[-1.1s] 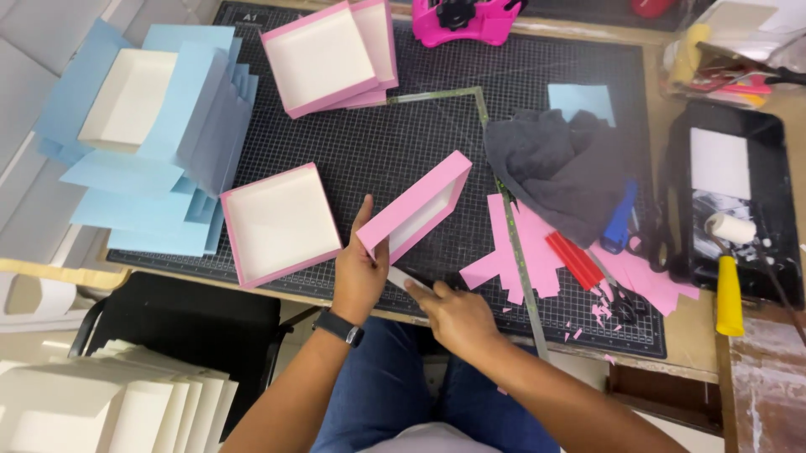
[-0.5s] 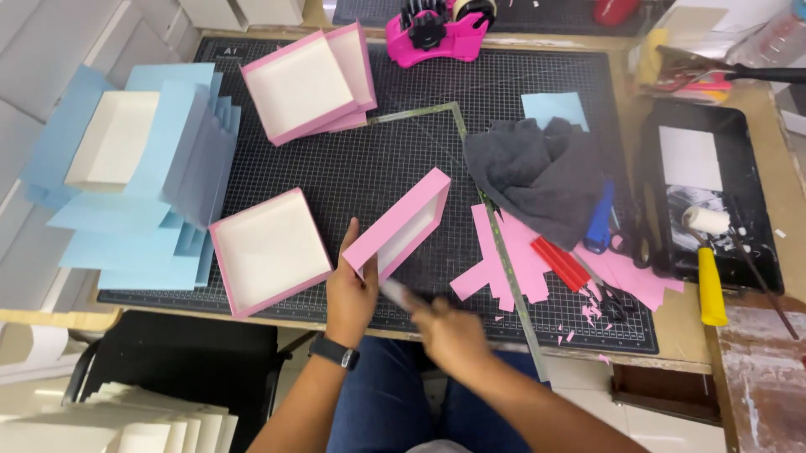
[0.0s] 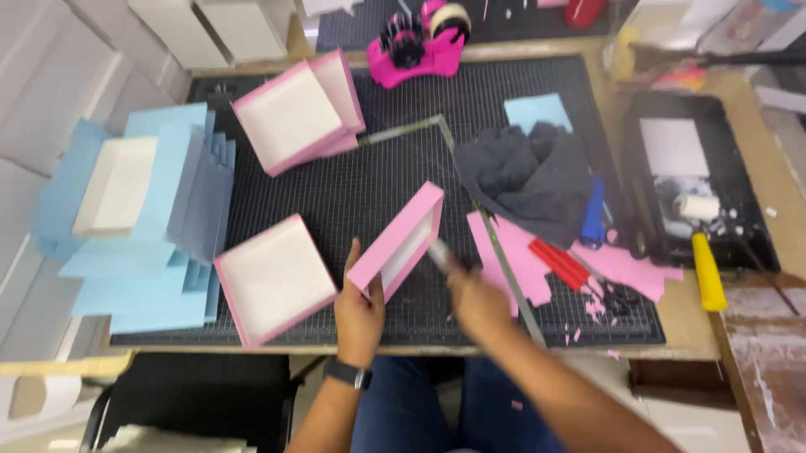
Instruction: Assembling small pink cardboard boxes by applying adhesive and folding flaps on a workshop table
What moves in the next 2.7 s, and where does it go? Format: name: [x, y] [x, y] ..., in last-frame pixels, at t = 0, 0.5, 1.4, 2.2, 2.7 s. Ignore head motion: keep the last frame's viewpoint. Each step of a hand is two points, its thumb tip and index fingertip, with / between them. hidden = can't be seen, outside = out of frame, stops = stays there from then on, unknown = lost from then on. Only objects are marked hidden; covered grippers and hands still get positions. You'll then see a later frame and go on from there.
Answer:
flat pale folding tool: [445, 258] [404, 319] [446, 257] [436, 271] [437, 270]
right hand: [453, 280]/[449, 254] [414, 343]/[403, 315] [458, 284]/[451, 254] [450, 290]/[450, 297] [448, 298]/[445, 288]

